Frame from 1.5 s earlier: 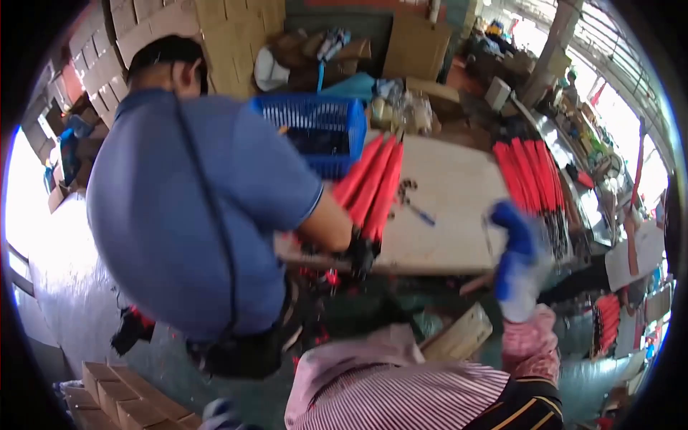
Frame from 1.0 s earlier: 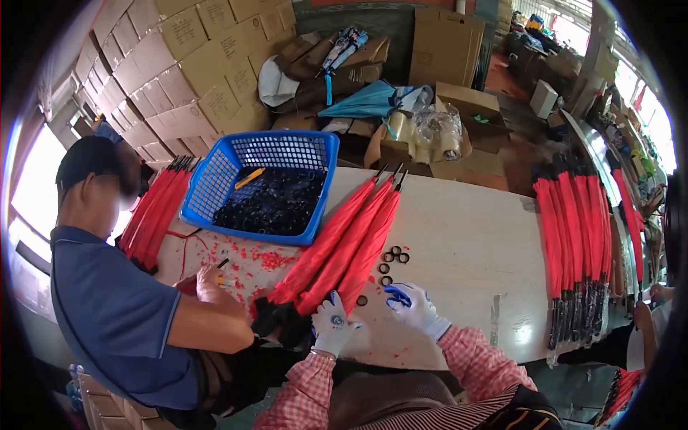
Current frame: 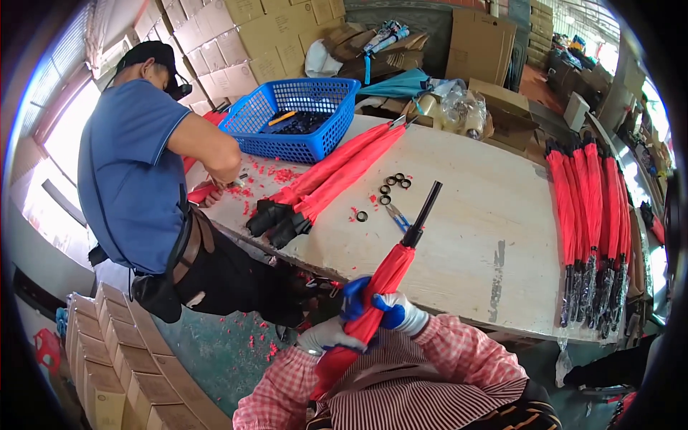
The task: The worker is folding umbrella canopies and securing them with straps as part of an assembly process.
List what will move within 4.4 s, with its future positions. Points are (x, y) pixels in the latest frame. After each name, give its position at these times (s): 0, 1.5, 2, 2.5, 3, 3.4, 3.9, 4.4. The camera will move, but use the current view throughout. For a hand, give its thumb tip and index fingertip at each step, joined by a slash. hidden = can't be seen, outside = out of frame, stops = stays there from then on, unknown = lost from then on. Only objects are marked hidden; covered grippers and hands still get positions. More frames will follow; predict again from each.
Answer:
red folded umbrella: (371, 306) (369, 383) (376, 382) (389, 381) (394, 374) (404, 362) (418, 380) (401, 352)
small black ring: (361, 216) (429, 304) (438, 304) (444, 313) (441, 305) (442, 293) (423, 278) (429, 268)
left hand: (361, 357)/(368, 324) (365, 392)/(359, 372) (376, 394)/(366, 375) (382, 400)/(368, 374) (386, 397)/(378, 375) (390, 382)/(373, 363) (368, 395)/(398, 396) (387, 383)/(402, 374)
right hand: (376, 307)/(348, 299) (403, 361)/(393, 338) (428, 358)/(428, 315) (440, 364)/(444, 303) (448, 352)/(446, 306) (449, 335)/(451, 296) (478, 346)/(470, 287) (450, 305)/(456, 268)

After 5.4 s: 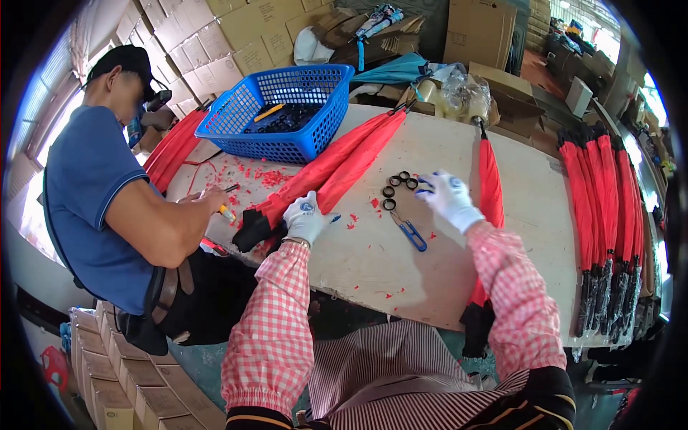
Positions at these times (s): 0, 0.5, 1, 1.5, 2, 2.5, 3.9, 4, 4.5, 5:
red folded umbrella: (346, 177) (336, 300) (392, 373) (400, 415) (414, 420) outside (461, 427) outside (547, 274) (544, 384)
red folded umbrella: hidden hidden hidden hidden hidden hidden (156, 155) (156, 155) (156, 155) (363, 164)
small black ring: (412, 184) (464, 206) (485, 243) (460, 336) (472, 343) (474, 338) hidden hidden hidden hidden
left hand: (336, 225)/(308, 209) (297, 376)/(314, 360) (370, 422)/(349, 388) outside outside/(375, 416) outside/(374, 426) (445, 401)/(434, 365) (497, 369)/(485, 317) (378, 255)/(358, 229) (354, 207)/(328, 188)
right hand: (422, 201)/(426, 191) (477, 215)/(466, 209) (503, 286)/(488, 273) (472, 405)/(457, 385) (487, 413)/(478, 361) (473, 399)/(490, 352) outside/(422, 380) (407, 424)/(419, 373) (529, 252)/(546, 233) (414, 189)/(413, 180)

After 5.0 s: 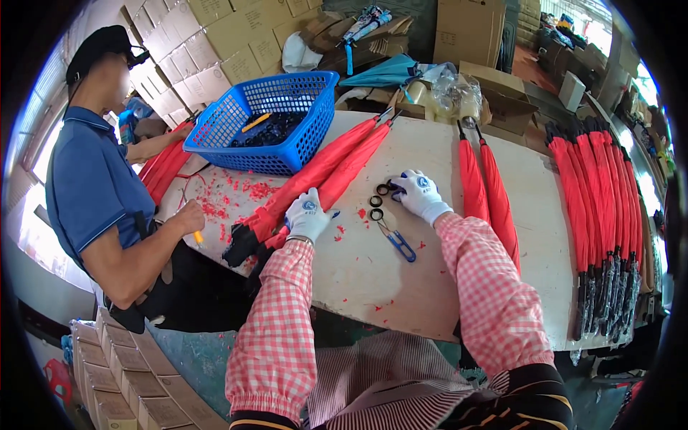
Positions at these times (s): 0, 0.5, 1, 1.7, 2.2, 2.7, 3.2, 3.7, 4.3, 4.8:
red folded umbrella: (339, 181) (269, 397) hidden hidden outside outside hidden outside outside outside
small black ring: (392, 185) (459, 197) (462, 329) outside (454, 354) (461, 379) (455, 407) (465, 398) (471, 429) (476, 378)
left hand: (337, 220)/(312, 201) (292, 393)/(307, 368) outside/(323, 420) outside/(337, 423) outside/(345, 415) outside/(371, 414) outside outside/(375, 429) outside/(364, 426) outside/(384, 424)
right hand: (399, 199)/(398, 190) (470, 205)/(463, 189) (482, 356)/(457, 322) outside (451, 378)/(446, 358) (459, 402)/(472, 359) outside/(460, 377) outside/(475, 370) outside/(476, 392) (474, 410)/(485, 353)

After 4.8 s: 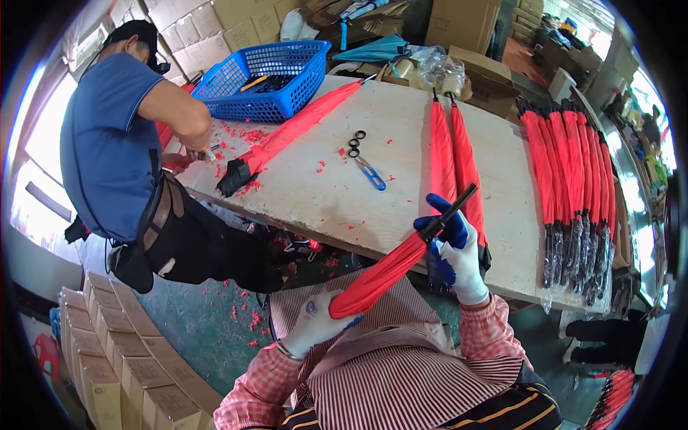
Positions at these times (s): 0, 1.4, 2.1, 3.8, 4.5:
red folded umbrella: (376, 279) (367, 275) (369, 278) (482, 182) (482, 182)
red folded umbrella: hidden hidden (180, 87) (313, 196) (259, 257)
small black ring: (428, 231) (415, 237) (425, 243) hidden hidden
left hand: (363, 324)/(353, 306) (351, 320)/(335, 304) (357, 322)/(342, 309) (291, 279)/(292, 255) (281, 295)/(276, 280)
right hand: (428, 252)/(433, 208) (416, 253)/(422, 214) (424, 259)/(429, 222) (422, 196)/(420, 176) (335, 159)/(346, 137)

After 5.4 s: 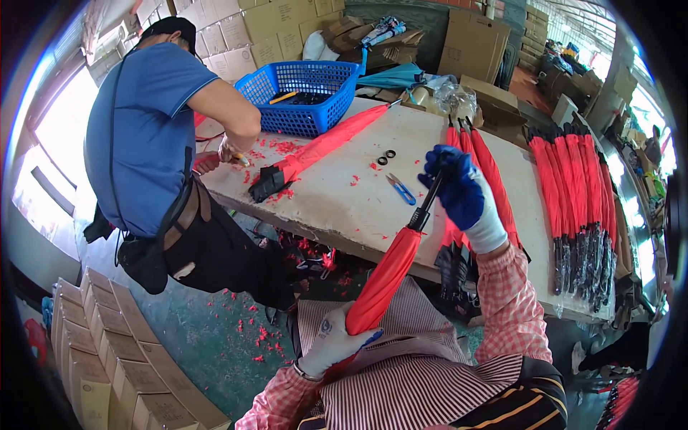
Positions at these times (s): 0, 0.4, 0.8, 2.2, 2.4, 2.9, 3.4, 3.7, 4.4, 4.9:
red folded umbrella: (378, 290) (417, 308) (385, 295) (391, 333) (391, 334) (385, 325) (370, 295) (365, 285) (388, 296) (399, 291)
blue thread snips: (402, 190) (402, 190) (402, 190) (441, 306) (439, 312) (429, 306) (393, 195) stops
small black ring: (439, 167) (466, 175) (418, 223) (426, 220) (426, 220) (426, 220) (426, 220) (423, 218) (427, 240) (436, 235)
left hand: (379, 339)/(360, 311) (373, 354)/(388, 336) (355, 342)/(382, 335) (366, 343)/(368, 347) (368, 344)/(371, 348) (363, 337)/(367, 341) (350, 318)/(350, 313) (350, 311)/(341, 303) (371, 314)/(362, 312) (389, 314)/(370, 305)
right hand: (467, 168)/(437, 159) (498, 184)/(469, 169) (418, 230)/(417, 224) (453, 297)/(437, 298) (454, 302)/(437, 304) (435, 284)/(422, 285) (395, 189)/(394, 181) (422, 224)/(424, 216) (432, 254)/(420, 245) (440, 249)/(431, 237)

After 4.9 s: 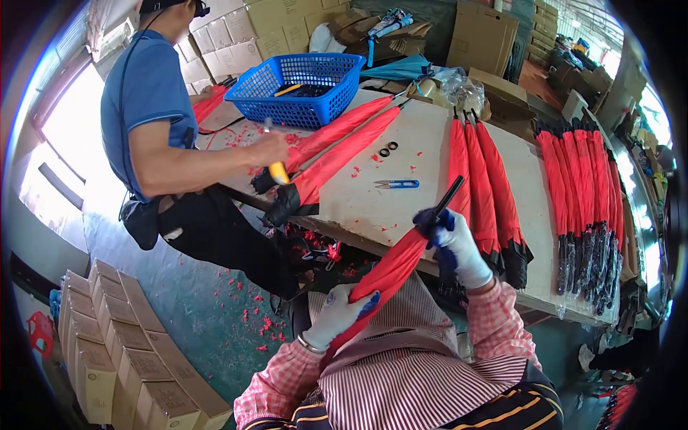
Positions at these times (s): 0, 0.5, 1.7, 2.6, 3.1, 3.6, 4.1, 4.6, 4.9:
red folded umbrella: (382, 282) (383, 285) (399, 277) (547, 184) (497, 204) (493, 183) stops
red folded umbrella: (333, 161) (333, 161) (333, 161) (333, 161) (343, 156) (315, 219) (319, 238) (354, 267) (367, 279)
small black ring: (384, 153) (384, 153) (384, 153) (384, 153) (384, 153) (379, 154) (389, 130) (398, 186) (412, 192)
left hand: (376, 305)/(360, 295) (371, 303)/(360, 298) (395, 301)/(388, 295) (342, 187)/(322, 164) (329, 189)/(312, 173) (299, 272)/(311, 256) (308, 289)/(299, 268) (333, 331)/(331, 307) (355, 341)/(357, 326)
right hand: (425, 240)/(419, 228) (427, 248)/(422, 209) (441, 242)/(438, 217) (556, 179)/(560, 172) (494, 193)/(508, 185) (382, 155)/(384, 151) (371, 121)/(364, 124) (380, 196)/(364, 195) (404, 214)/(390, 201)

